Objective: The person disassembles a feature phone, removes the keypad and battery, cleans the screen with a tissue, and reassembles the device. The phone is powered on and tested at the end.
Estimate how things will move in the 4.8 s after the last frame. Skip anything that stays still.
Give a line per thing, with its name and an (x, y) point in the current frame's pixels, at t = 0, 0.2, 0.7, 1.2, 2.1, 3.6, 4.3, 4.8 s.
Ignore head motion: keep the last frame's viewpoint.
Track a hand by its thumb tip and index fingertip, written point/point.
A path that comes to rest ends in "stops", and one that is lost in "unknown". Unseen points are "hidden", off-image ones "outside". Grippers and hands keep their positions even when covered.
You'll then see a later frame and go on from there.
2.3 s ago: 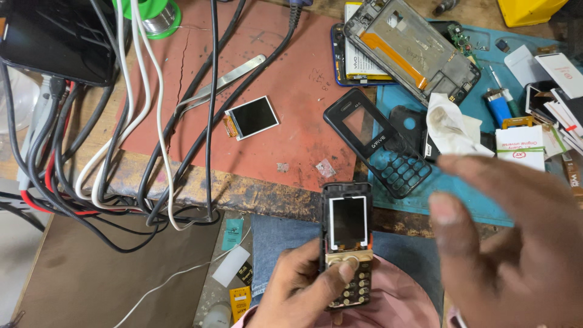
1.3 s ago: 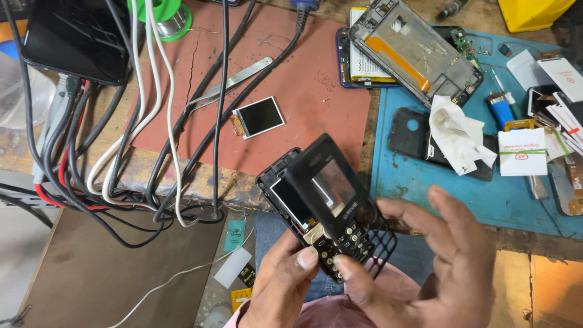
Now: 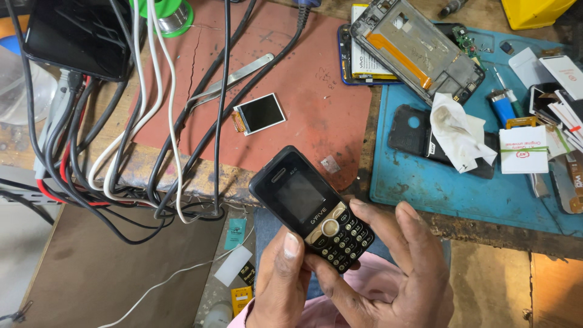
black feature phone body: (312, 210) (312, 214) (343, 262) (341, 275) (351, 277) (377, 254) (358, 262) (356, 265)
black G'Five phone front cover: (312, 210) (313, 214) (343, 264) (341, 277) (351, 280) (380, 253) (359, 262) (356, 266)
left hand: (285, 239)/(327, 209) (292, 234)/(326, 212) (317, 267)/(335, 238) (312, 261)/(329, 245) (326, 251)/(333, 249) (331, 246)/(337, 199) (330, 251)/(339, 219) (324, 253)/(338, 225)
right hand: (317, 259)/(409, 204) (313, 262)/(403, 207) (365, 258)/(369, 221) (362, 278)/(362, 249) (369, 269)/(365, 242) (372, 296)/(374, 251) (391, 293)/(396, 244) (411, 301)/(403, 282)

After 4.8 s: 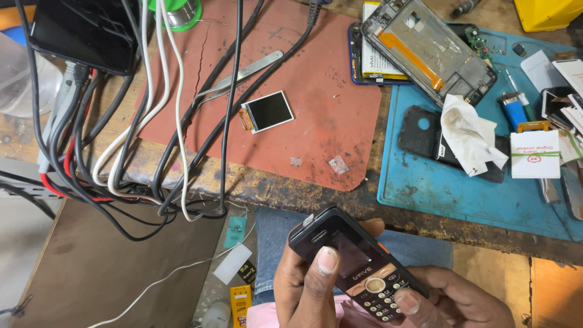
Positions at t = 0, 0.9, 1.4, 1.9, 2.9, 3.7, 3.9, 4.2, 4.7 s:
black feature phone body: (358, 266) (350, 281) (358, 270) (348, 269) (352, 265) (349, 270) (350, 270) (352, 274) (349, 269)
black G'Five phone front cover: (359, 267) (350, 283) (360, 271) (382, 260) (417, 252) (399, 155) stops
left hand: (328, 254)/(342, 225) (339, 253)/(332, 206) (281, 244)/(316, 193) (275, 247)/(303, 190) (339, 239)/(320, 187) (335, 246)/(320, 191) (339, 247)/(323, 192) (328, 250)/(336, 194) (274, 233)/(326, 184)
right hand: (412, 303)/(404, 284) (368, 300)/(349, 270) (403, 306)/(394, 268) (433, 281)/(412, 254) (469, 280)/(441, 250) (406, 204)/(441, 166) (412, 226)/(432, 193) (365, 291)/(378, 223) (376, 306)/(386, 283)

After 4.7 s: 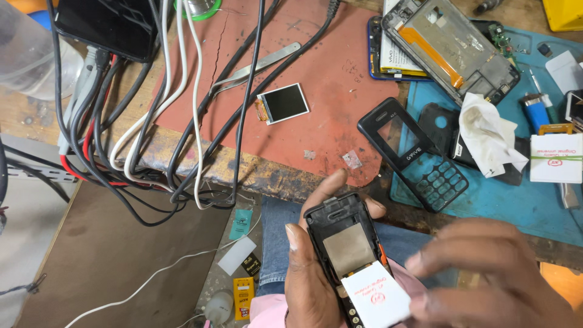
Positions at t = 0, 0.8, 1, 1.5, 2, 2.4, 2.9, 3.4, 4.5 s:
black feature phone body: (356, 266) (354, 257) (355, 254) (360, 258) (361, 259) (360, 257) (362, 251) (364, 250) (378, 259)
left hand: (283, 226)/(336, 180) (339, 244)/(328, 176) (370, 275)/(331, 174) (372, 282)/(338, 181) (376, 277)/(343, 180) (372, 278)/(342, 178) (375, 272)/(349, 174) (377, 272)/(352, 172) (386, 283)/(412, 190)
right hand: (383, 304)/(394, 281) (449, 323)/(436, 288) (453, 303)/(447, 275) (464, 308)/(443, 250) (444, 281)/(413, 226) (452, 286)/(422, 225) (411, 264)/(416, 214) (403, 277)/(415, 224) (410, 311)/(385, 232)

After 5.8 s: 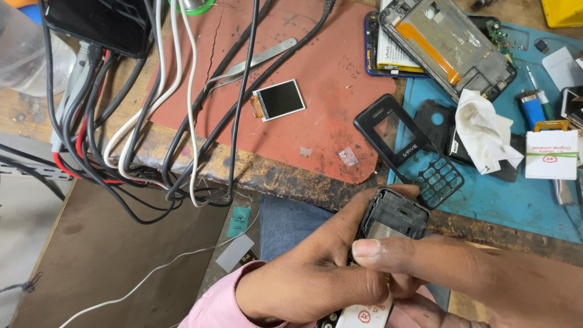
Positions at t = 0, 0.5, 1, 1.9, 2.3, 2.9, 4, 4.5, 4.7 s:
black feature phone body: (377, 262) (379, 264) (379, 262) (366, 250) (331, 217) (360, 196) (367, 263) (360, 274) (347, 277)
left hand: (385, 291)/(408, 196) (387, 297)/(409, 200) (395, 291)/(411, 195) (380, 269)/(387, 172) (336, 230)/(331, 129) (324, 220)/(315, 140) (376, 241)/(378, 194) (391, 259)/(408, 221) (385, 257)/(406, 237)
right hand: outside/(380, 248) outside/(373, 256) (402, 316)/(369, 256) (383, 265)/(411, 313) (493, 323)/(464, 296) (438, 260)/(432, 206) (449, 263)/(459, 211) (432, 291)/(408, 247) (435, 294)/(406, 245)

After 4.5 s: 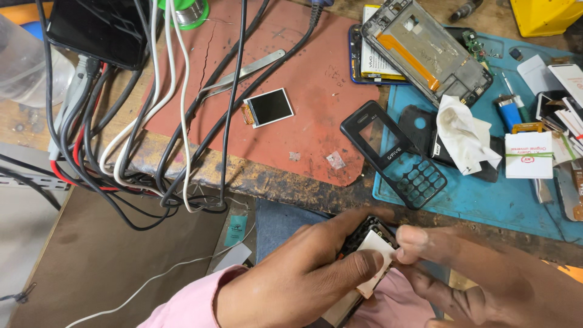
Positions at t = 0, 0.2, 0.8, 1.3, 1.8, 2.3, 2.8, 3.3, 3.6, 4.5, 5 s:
black feature phone body: (351, 275) (339, 279) (339, 281) (341, 280) (328, 259) (340, 267) (377, 247) (389, 225) (389, 227) (392, 232) (408, 232)
left hand: (380, 260)/(397, 223) (375, 258)/(396, 238) (378, 262)/(398, 244) (378, 260)/(398, 242) (360, 234)/(379, 196) (363, 262)/(383, 214) (328, 188)/(383, 199) (381, 266)/(367, 180) (380, 273)/(368, 185) (385, 277)/(373, 191) (404, 278)/(390, 193)
right hand: (425, 293)/(400, 249) (428, 297)/(398, 248) (407, 308)/(380, 246) (422, 312)/(395, 244) outside/(413, 287) (421, 294)/(449, 220) (432, 283)/(493, 186) (439, 267)/(522, 175) (447, 266)/(489, 191) (455, 262)/(538, 169) (412, 276)/(441, 195)

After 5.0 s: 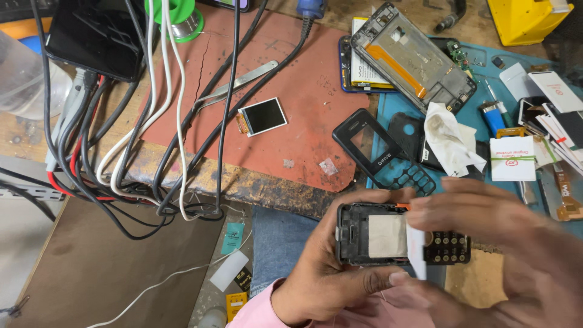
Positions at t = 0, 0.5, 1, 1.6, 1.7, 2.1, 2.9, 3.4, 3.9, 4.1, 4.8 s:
black feature phone body: (401, 235) (392, 236) (394, 241) (394, 245) (393, 245) (389, 239) (395, 228) (381, 252) (368, 245) (367, 246) (372, 253)
left hand: (398, 280)/(383, 197) (328, 248)/(370, 196) (342, 258)/(366, 193) (345, 259)/(368, 202) (346, 259)/(368, 203) (341, 254)/(363, 195) (349, 235)/(369, 203) (340, 219)/(374, 202) (326, 211)/(375, 208) (337, 228)/(378, 200) (348, 244)/(356, 180)
right hand: (405, 278)/(431, 198) (391, 277)/(400, 211) (380, 279)/(375, 226) (376, 278)/(377, 229) (374, 279)/(375, 228) (382, 285)/(379, 227) (397, 268)/(406, 206) (393, 264)/(397, 193) (379, 268)/(398, 204) (380, 269)/(398, 206) (407, 244)/(405, 212)

